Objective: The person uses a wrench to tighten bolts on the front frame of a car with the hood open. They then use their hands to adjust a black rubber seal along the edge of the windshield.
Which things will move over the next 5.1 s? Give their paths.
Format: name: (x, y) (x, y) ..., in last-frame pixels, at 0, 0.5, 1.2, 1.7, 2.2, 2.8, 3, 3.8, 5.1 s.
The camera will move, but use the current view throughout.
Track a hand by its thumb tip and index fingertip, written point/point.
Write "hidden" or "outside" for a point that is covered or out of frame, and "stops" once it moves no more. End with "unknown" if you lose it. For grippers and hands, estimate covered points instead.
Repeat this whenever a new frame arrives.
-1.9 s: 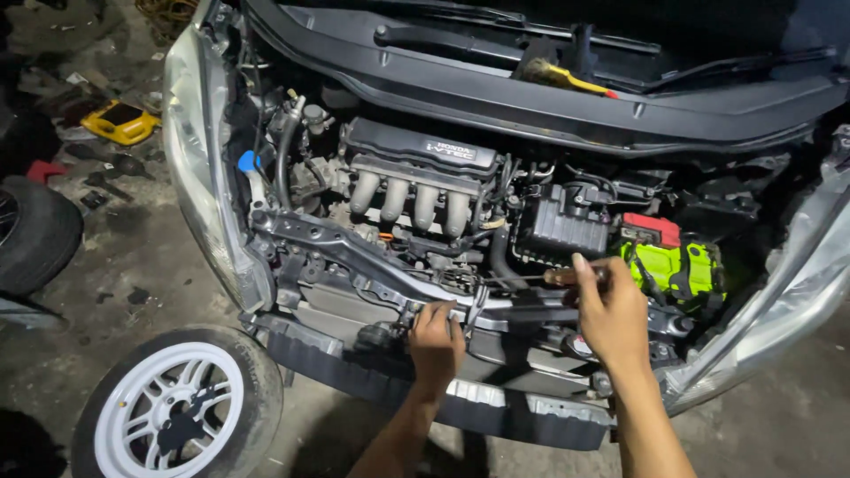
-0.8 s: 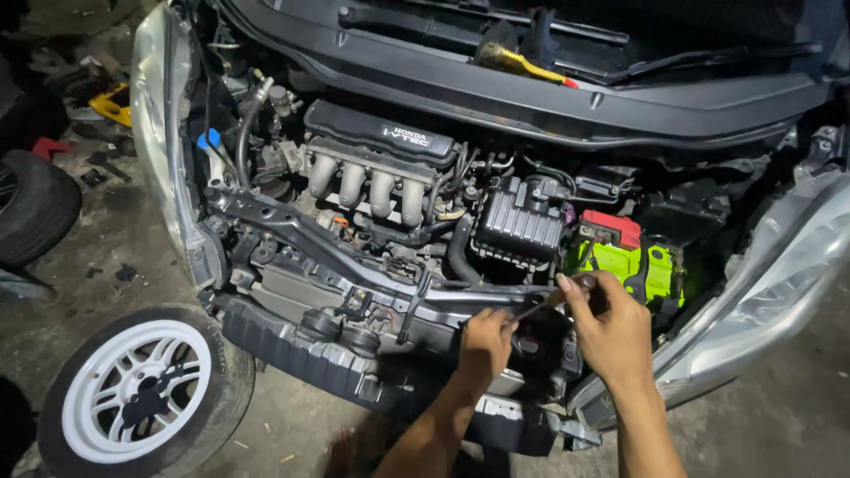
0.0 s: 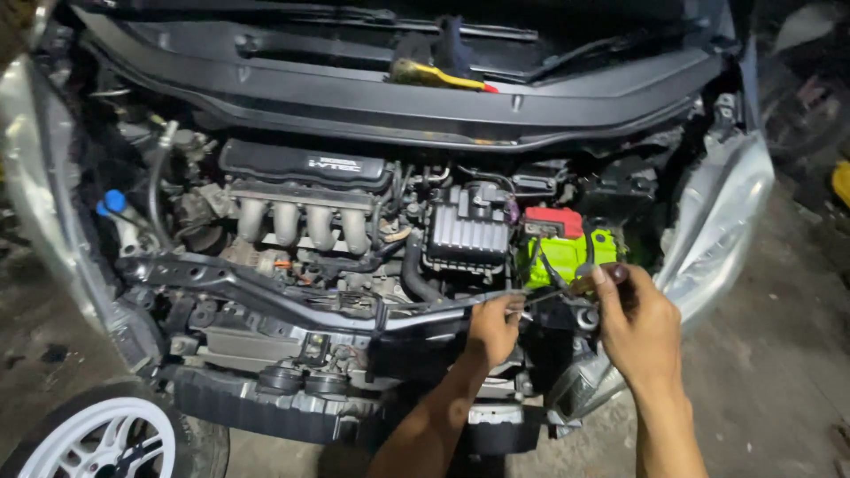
screwdriver with amber-brown handle: (566, 289) (624, 292) (630, 290) (629, 286) (622, 281) (631, 284) (634, 280) (624, 288) (620, 282)
left hand: (522, 312)/(525, 300) (568, 311)/(568, 307) (577, 311)/(578, 311) (561, 311)/(558, 316) (566, 308)/(565, 314) (564, 308)/(565, 312) (568, 312)/(567, 311) (568, 304)/(563, 315) (556, 323)/(557, 323)
right hand: (596, 273)/(605, 272) (656, 276)/(661, 281) (636, 277)/(658, 274) (646, 260)/(632, 232) (630, 251)/(632, 231) (650, 242)/(641, 217) (645, 250)/(649, 220) (631, 267)/(638, 242) (640, 258)/(643, 229)

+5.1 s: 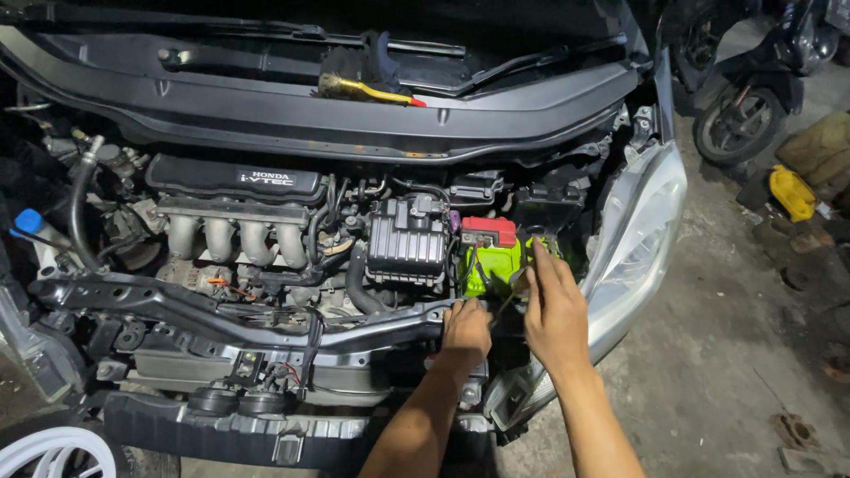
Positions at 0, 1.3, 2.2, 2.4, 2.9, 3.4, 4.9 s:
right hand: (530, 269)/(531, 241) (515, 277)/(520, 249) (536, 267)/(530, 238) (518, 275)/(528, 245) (531, 265)/(523, 238) (509, 273)/(509, 247) (510, 272)/(507, 253)

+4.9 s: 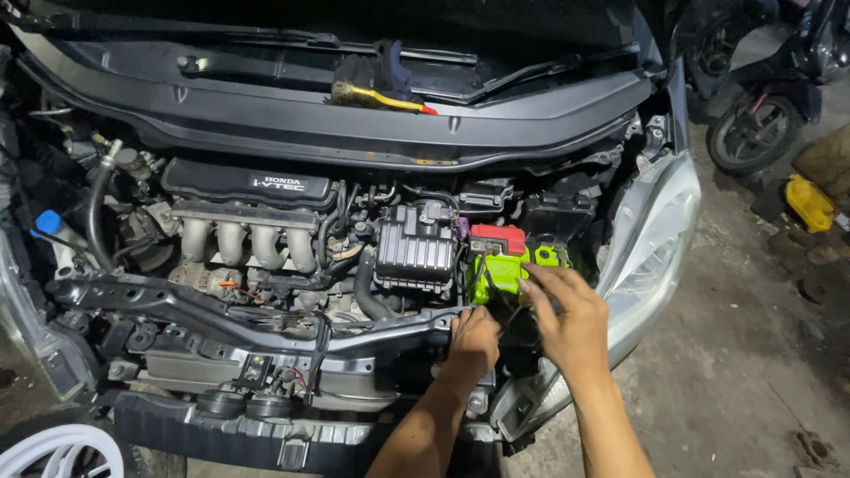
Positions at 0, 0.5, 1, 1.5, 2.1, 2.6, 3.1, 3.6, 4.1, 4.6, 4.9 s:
screwdriver with amber-brown handle: (518, 305) (525, 304) (521, 310) (527, 306) (547, 294) (553, 295) (551, 298) (555, 300) (557, 306) (559, 302) (566, 300)
left hand: (494, 343)/(495, 344) (492, 341)/(496, 343) (497, 338)/(496, 342) (499, 333)/(497, 338) (509, 333)/(501, 306) (514, 330)/(508, 310) (518, 331)/(511, 312) stops
right hand: (523, 283)/(521, 263) (544, 285)/(538, 254) (525, 293)/(530, 268) (536, 295)/(541, 261) (561, 285)/(564, 263) (562, 284)/(565, 259) (561, 272)/(553, 249) (558, 276)/(555, 248) (551, 287)/(554, 260) (568, 274)/(571, 248) (573, 282)/(576, 257)

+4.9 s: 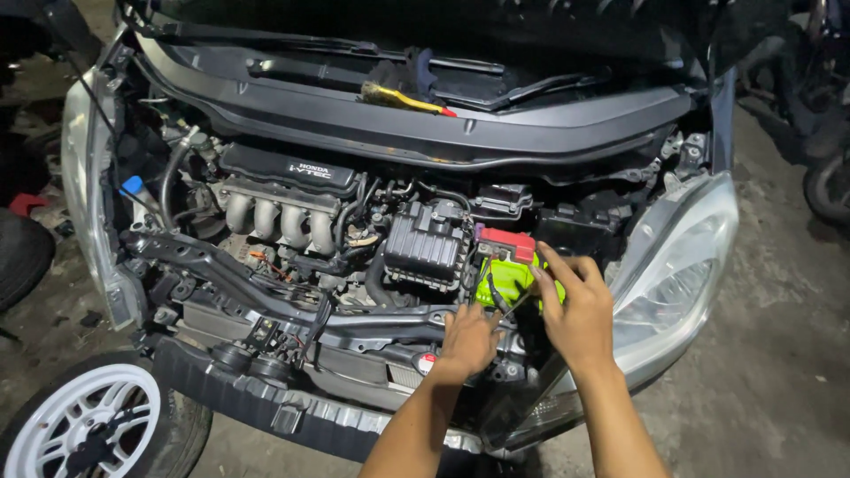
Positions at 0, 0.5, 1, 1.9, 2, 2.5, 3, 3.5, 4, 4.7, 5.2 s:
right hand: (536, 272)/(541, 247) (545, 271)/(550, 239) (544, 271)/(539, 239) (540, 279)/(548, 243) (548, 276)/(548, 241) (538, 277)/(539, 253) (534, 271)/(528, 244) (528, 272)/(530, 243) (529, 269)/(526, 241) (516, 264)/(511, 239) (524, 262)/(517, 235)

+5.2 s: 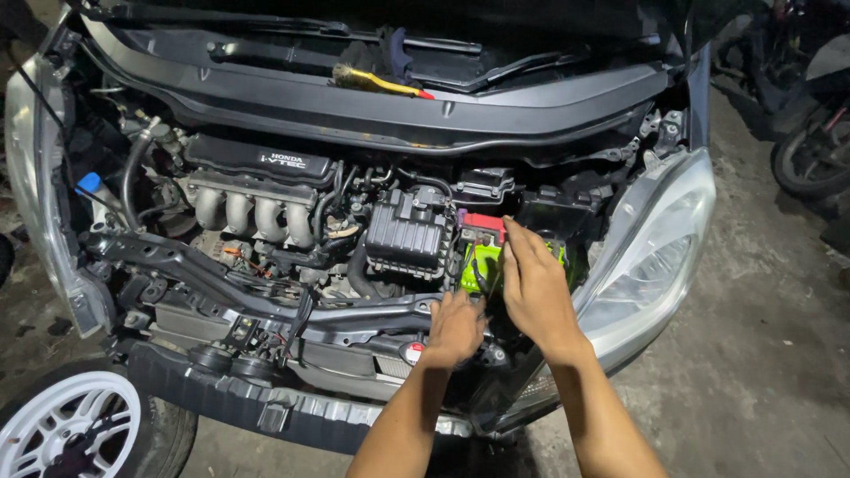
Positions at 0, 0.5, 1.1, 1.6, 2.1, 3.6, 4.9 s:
screwdriver with amber-brown handle: (498, 278) (499, 274) (508, 276) (503, 296) (529, 389) (442, 432) (430, 443)
left hand: (484, 319)/(485, 304) (487, 319)/(485, 301) (488, 319)/(485, 301) (453, 335)/(449, 314) (473, 363)/(482, 361) (457, 381)/(462, 375) (458, 367)/(456, 364)
right hand: (507, 245)/(499, 218) (506, 249)/(506, 226) (511, 264)/(519, 241) (519, 285)/(530, 265) (519, 390)/(527, 381) (433, 466)/(436, 460) (416, 450)/(434, 462)

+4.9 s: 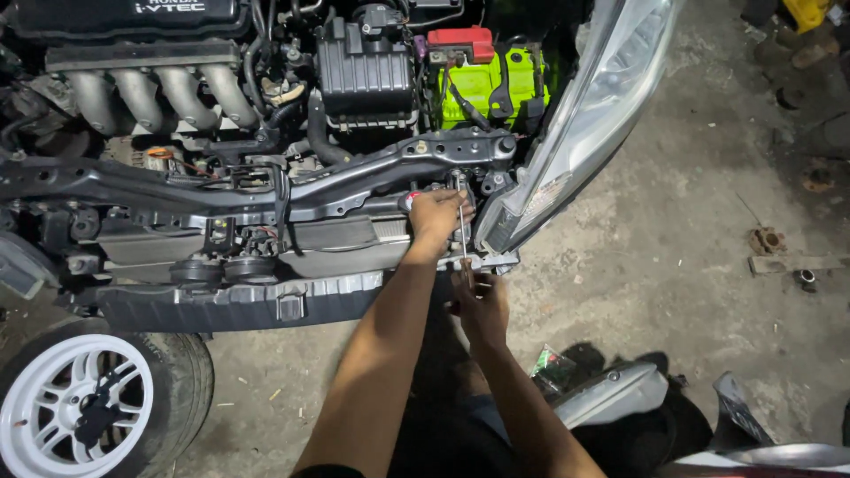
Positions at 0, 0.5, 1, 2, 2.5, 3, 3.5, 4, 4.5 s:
right hand: (456, 269)/(471, 278) (463, 276)/(467, 289) (470, 280)/(464, 290) (452, 275)/(468, 285) (457, 276)/(464, 289) (466, 271)/(460, 282) (450, 276)/(467, 279) (477, 279)/(464, 294) (480, 275)/(467, 290)

